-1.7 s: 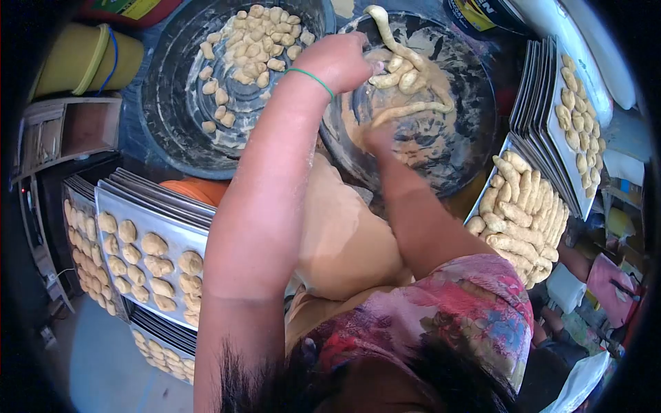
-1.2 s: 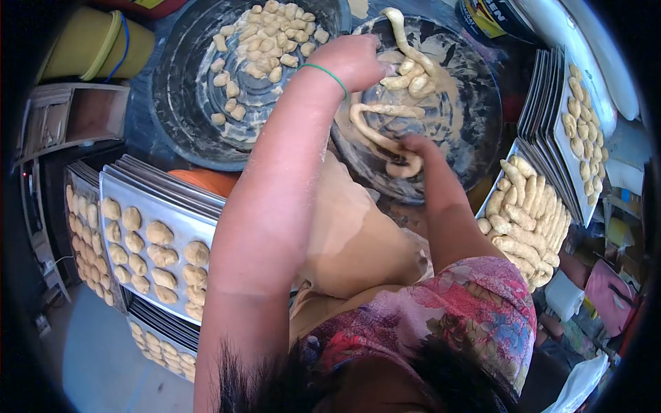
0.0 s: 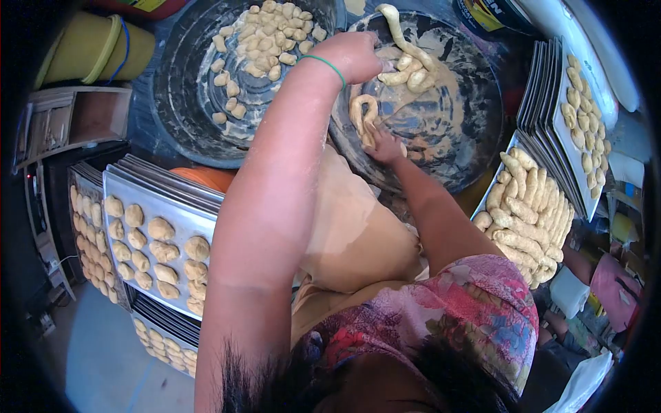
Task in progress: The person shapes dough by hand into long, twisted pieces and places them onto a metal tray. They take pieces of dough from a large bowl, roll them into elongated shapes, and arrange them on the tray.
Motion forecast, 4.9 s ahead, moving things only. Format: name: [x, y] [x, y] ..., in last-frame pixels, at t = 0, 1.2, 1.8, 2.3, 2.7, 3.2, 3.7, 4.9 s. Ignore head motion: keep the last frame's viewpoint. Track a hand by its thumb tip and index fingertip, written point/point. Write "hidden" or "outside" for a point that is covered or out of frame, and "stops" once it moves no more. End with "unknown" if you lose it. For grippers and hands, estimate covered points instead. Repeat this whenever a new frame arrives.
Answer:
long dough rope: [366, 120] [523, 176] [501, 321] [579, 308] [573, 227] [565, 220] [556, 221] [547, 216]
right hand: [368, 146]/[381, 122] [407, 185]/[412, 159] [527, 261]/[521, 231] [618, 273]/[617, 261] [584, 243]/[582, 235] [574, 249]/[576, 247] [559, 236]/[562, 230] [570, 219]/[572, 213]

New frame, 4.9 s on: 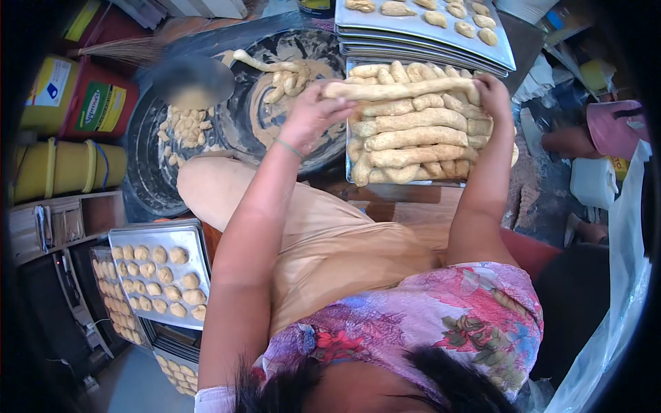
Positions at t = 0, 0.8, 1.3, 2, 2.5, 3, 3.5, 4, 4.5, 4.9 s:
long dough rope: [411, 90] [414, 86] [394, 90] stops
short thick dough log: [293, 85] [293, 85] [293, 85] [293, 85] [293, 85] [289, 84] [290, 154] [286, 143] [289, 149] [227, 83]
left hand: [343, 100]/[343, 85] [314, 152]/[309, 143] [305, 150]/[299, 143] [226, 110]/[223, 109] [232, 107]/[229, 105] [236, 104]/[232, 103] [238, 107]/[235, 106] [236, 106]/[233, 106] [236, 107]/[233, 105] [241, 99]/[237, 83]
right hand: [475, 80]/[476, 75] [452, 90]/[448, 69] [420, 80]/[421, 67] [248, 131]/[255, 118] [307, 149]/[303, 150] [285, 90]/[295, 84] [291, 158]/[297, 155] [288, 126]/[293, 119] [305, 152]/[305, 149] [232, 73]/[229, 68]

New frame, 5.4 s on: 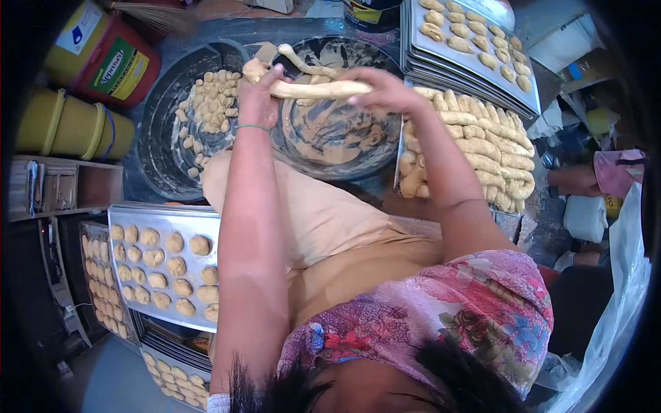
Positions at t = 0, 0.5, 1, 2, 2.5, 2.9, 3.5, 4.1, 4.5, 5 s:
short thick dough log: [310, 90] [466, 107] [449, 95] [467, 108] [464, 105] hidden hidden hidden hidden hidden
long dough rope with knobbed end: [305, 67] [305, 67] [305, 67] [305, 67] [305, 67] [305, 67] [307, 67] [272, 52] [299, 69] [269, 59]
left hand: [281, 68]/[270, 63] [324, 136]/[314, 126] [319, 136]/[308, 128] [312, 134]/[303, 128] [307, 131]/[297, 127] [288, 108]/[282, 108] [284, 93]/[276, 92] [281, 56]/[266, 32] [314, 59]/[301, 62] [236, 62]/[236, 66]
right hand: [349, 102]/[339, 81] [492, 119]/[482, 109] [450, 90]/[453, 83] [463, 109]/[473, 106] [459, 89]/[477, 81] [304, 85]/[310, 80] [327, 88]/[336, 81] [285, 63]/[275, 55] [294, 57]/[287, 61] [296, 11]/outside

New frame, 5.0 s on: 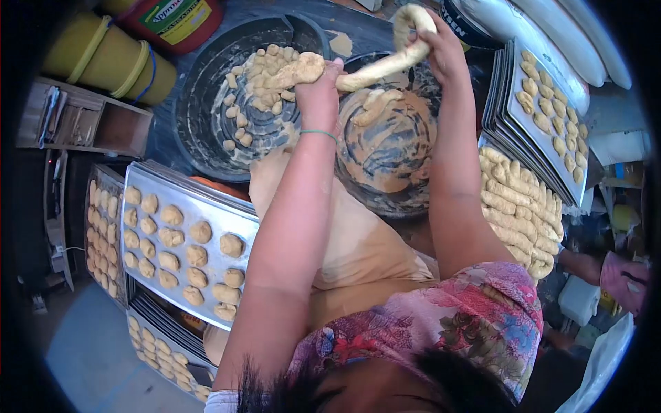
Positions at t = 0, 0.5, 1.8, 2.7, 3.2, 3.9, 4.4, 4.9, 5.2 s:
long dough rope with knobbed end: [374, 71] [370, 143] [395, 147] [371, 162] [358, 170] [364, 160] [378, 178] [376, 159] [393, 131]
left hand: [341, 63]/[336, 65] [368, 102]/[344, 81] [394, 110]/[377, 97] [394, 121]/[378, 103] [393, 119]/[377, 103] [389, 121]/[377, 105] [391, 126]/[379, 110] [391, 121]/[360, 129] [412, 86]/[413, 88]
right hand: [419, 30]/[419, 13] [394, 168]/[409, 167] [360, 160]/[366, 143] [341, 160]/[339, 149] [362, 174]/[363, 165] [345, 172]/[345, 158] [360, 177]/[365, 165] [370, 138]/[363, 139] [402, 132]/[398, 107]

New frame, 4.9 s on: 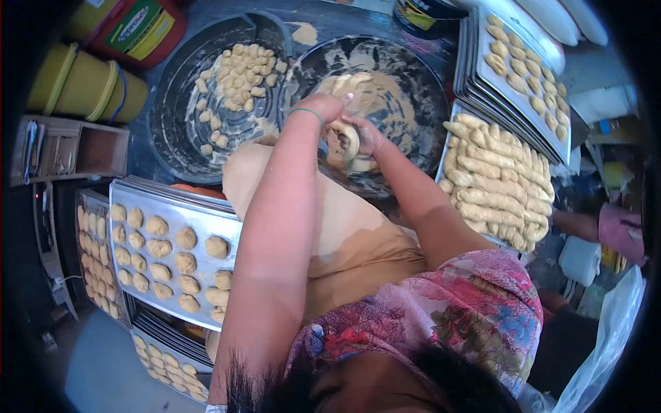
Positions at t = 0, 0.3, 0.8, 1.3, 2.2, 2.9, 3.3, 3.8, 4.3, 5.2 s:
long dough rope with knobbed end: [349, 139] [363, 108] [322, 88] [540, 133] [538, 191] [541, 211] [538, 213] [540, 209] [546, 217] [533, 214]
left hand: [356, 98]/[329, 112] [367, 56]/[370, 59] unknown
right hand: [340, 119]/[334, 122] [363, 103]/[357, 80] [370, 159]/[365, 140] [577, 157]/[569, 145] [534, 168]/[535, 150] [557, 185]/[559, 174] [540, 171]/[541, 157] [552, 180]/[555, 173] [553, 227]/[552, 211] [539, 217]/[547, 211]

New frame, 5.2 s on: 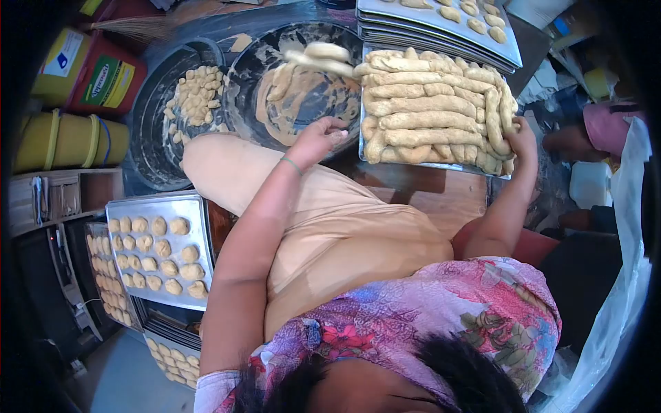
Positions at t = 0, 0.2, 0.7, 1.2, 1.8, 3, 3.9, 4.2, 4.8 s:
medium dough log: [282, 81] [282, 81] [280, 77] [278, 73] [279, 55] [216, 91] [509, 55] [479, 109] [483, 110]
left hand: [346, 134]/[344, 127] [344, 136]/[340, 128] [272, 58]/[267, 54] [238, 79]/[232, 79] [241, 76]/[235, 75] [203, 70]/[203, 73] [230, 84]/[231, 86] [241, 87]/[241, 88] [239, 91]/[238, 92]
right hand: [503, 129]/[514, 121] [497, 115]/[515, 106] [378, 36]/[386, 14] [278, 97]/[271, 87] [269, 54]/[272, 50] [222, 120]/[230, 122] [514, 60]/[513, 57] [484, 108]/[493, 108] [482, 88]/[484, 81]

